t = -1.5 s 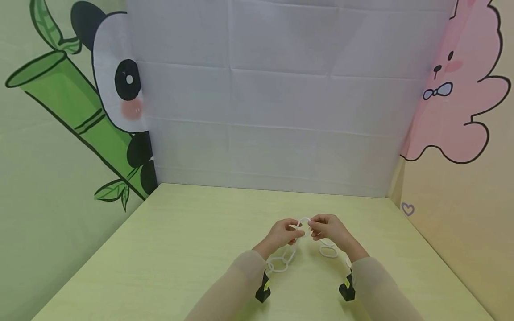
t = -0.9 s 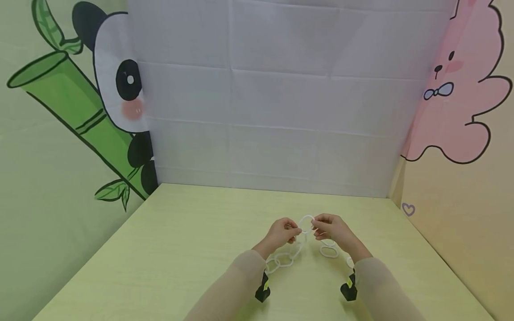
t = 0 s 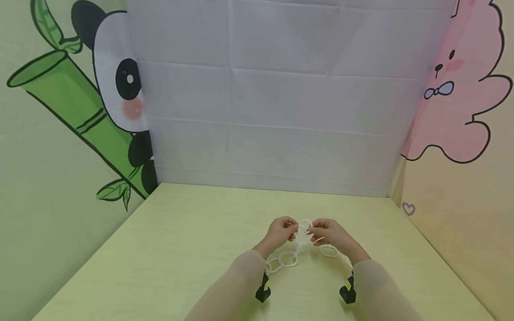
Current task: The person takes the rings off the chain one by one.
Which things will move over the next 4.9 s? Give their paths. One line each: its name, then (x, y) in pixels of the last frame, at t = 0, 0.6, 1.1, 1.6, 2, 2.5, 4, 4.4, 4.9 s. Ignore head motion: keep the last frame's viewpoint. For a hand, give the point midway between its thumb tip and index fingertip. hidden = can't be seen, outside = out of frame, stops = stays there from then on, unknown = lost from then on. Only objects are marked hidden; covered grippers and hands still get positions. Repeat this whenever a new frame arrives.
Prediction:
white plastic ring: (305, 226) (305, 226) (306, 227) (308, 226) (312, 230) (314, 234) (310, 243) stops
right hand: (301, 230) (303, 229) (304, 229) (306, 228) (309, 230) (311, 233) (309, 240) stops

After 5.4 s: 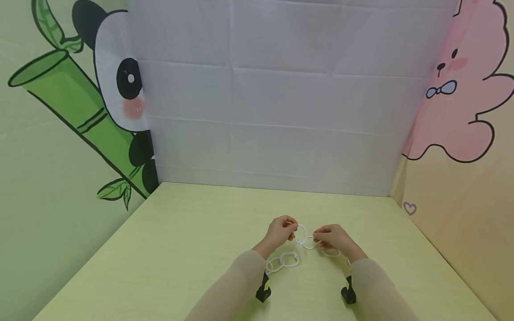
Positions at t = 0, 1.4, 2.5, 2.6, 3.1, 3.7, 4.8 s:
white plastic ring: hidden (299, 228) (301, 224) (302, 223) (304, 224) (305, 226) (307, 240)

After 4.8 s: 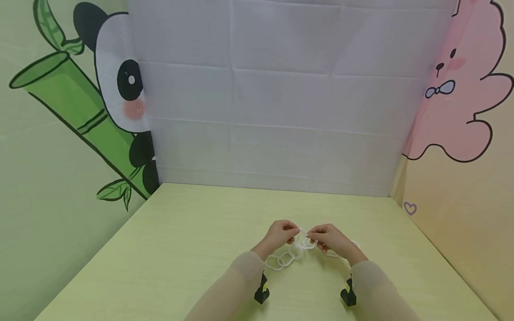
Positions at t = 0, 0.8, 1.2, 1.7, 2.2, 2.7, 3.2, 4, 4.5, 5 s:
white plastic ring: (306, 241) (306, 244) (306, 244) (305, 244) (307, 245) (311, 248) (315, 255) (317, 260) (319, 262) (320, 264)
right hand: (300, 236) (300, 239) (299, 239) (299, 239) (301, 239) (306, 243) (308, 248) (310, 252) (311, 255) (312, 257)

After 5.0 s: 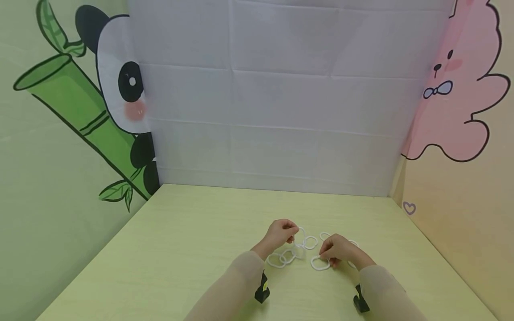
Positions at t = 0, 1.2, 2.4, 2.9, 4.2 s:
white plastic ring: hidden hidden (299, 235) (300, 234) (302, 223)
right hand: (313, 256) (307, 243) (298, 239) (298, 238) (301, 227)

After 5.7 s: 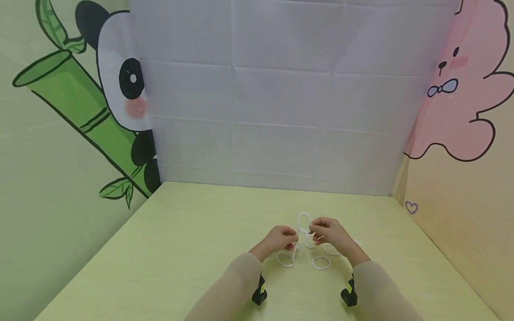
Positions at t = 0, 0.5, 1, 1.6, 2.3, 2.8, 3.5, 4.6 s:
white plastic ring: (304, 222) (306, 221) (304, 227) (302, 233) (304, 234) (305, 237) stops

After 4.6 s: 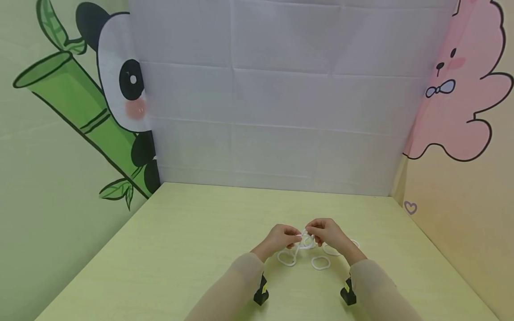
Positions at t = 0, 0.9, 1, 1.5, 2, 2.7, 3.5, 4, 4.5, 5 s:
white plastic ring: (306, 239) (312, 237) (313, 237) (319, 239) (326, 242) (334, 250) (338, 262) (338, 266) stops
right hand: (298, 229) (304, 228) (305, 228) (310, 229) (317, 232) (326, 238) (328, 251) (327, 256) stops

